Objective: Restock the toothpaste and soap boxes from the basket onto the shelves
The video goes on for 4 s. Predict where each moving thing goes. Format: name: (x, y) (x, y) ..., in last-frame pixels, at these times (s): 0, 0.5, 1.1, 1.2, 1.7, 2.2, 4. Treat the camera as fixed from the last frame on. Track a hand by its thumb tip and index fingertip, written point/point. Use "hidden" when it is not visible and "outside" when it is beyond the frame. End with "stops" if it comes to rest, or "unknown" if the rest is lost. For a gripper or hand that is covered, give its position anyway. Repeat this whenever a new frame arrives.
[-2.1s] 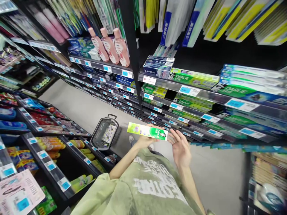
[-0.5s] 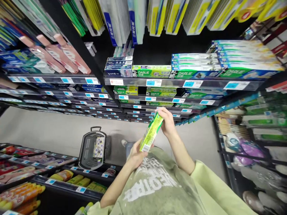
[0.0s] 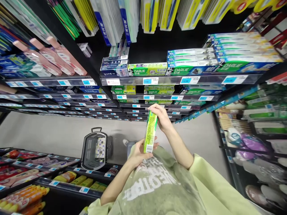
green Darlie toothpaste box: (151, 131) (144, 125) (155, 129) (155, 129) (143, 125) (170, 86) hidden
left hand: (153, 157)/(152, 138) (144, 141)/(138, 130) (152, 153)/(159, 150) (152, 153)/(161, 151) (154, 145)/(157, 144) (149, 146)/(156, 145) (132, 153)/(131, 155)
right hand: (150, 108)/(149, 111) (156, 108)/(150, 110) (155, 108)/(153, 115) (156, 108)/(154, 115) (145, 129)/(143, 130) (163, 93)/(159, 84) unknown

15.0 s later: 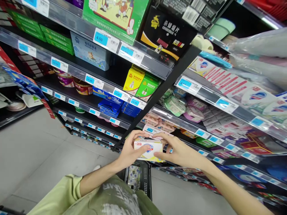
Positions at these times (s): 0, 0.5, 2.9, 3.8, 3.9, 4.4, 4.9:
white and yellow Safeguard soap box: (148, 149) (160, 139) hidden hidden hidden hidden hidden
white and yellow Safeguard soap box: hidden hidden hidden (139, 193) (139, 193) (134, 186) (137, 192)
left hand: (150, 146)/(145, 135) (140, 148)/(139, 141) (138, 184)/(138, 186) (132, 180)/(133, 181) (132, 180)/(133, 181) (135, 178)/(136, 178) (136, 182)/(135, 187)
right hand: (155, 153)/(152, 139) (165, 144)/(164, 134) (148, 193)/(147, 197) (137, 188)/(137, 192) (137, 190)/(138, 194) (134, 190)/(135, 186) (136, 194)/(139, 194)

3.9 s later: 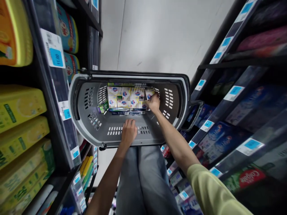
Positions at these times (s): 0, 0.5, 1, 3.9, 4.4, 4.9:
white and yellow Safeguard soap box: (150, 94) (141, 107) (152, 121) hidden hidden hidden
left hand: (134, 127)/(136, 123) (131, 111)/(131, 107) (137, 105)/(143, 105) unknown
right hand: (146, 102)/(151, 97) (146, 107)/(141, 102) (155, 127)/(155, 116) unknown

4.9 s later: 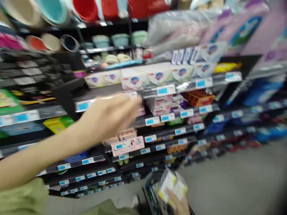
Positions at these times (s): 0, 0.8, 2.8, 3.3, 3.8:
white and yellow Safeguard soap box: (167, 185) (152, 160) (95, 82) (99, 82) (120, 80)
white and yellow Safeguard soap box: (179, 190) (168, 179) hidden (159, 183) (156, 177)
left hand: (132, 117)/(140, 106) (154, 175)/(149, 142) (90, 81)/(95, 77) (107, 80)/(102, 78) unknown
right hand: (167, 183)/(166, 177) (161, 177)/(162, 167) unknown

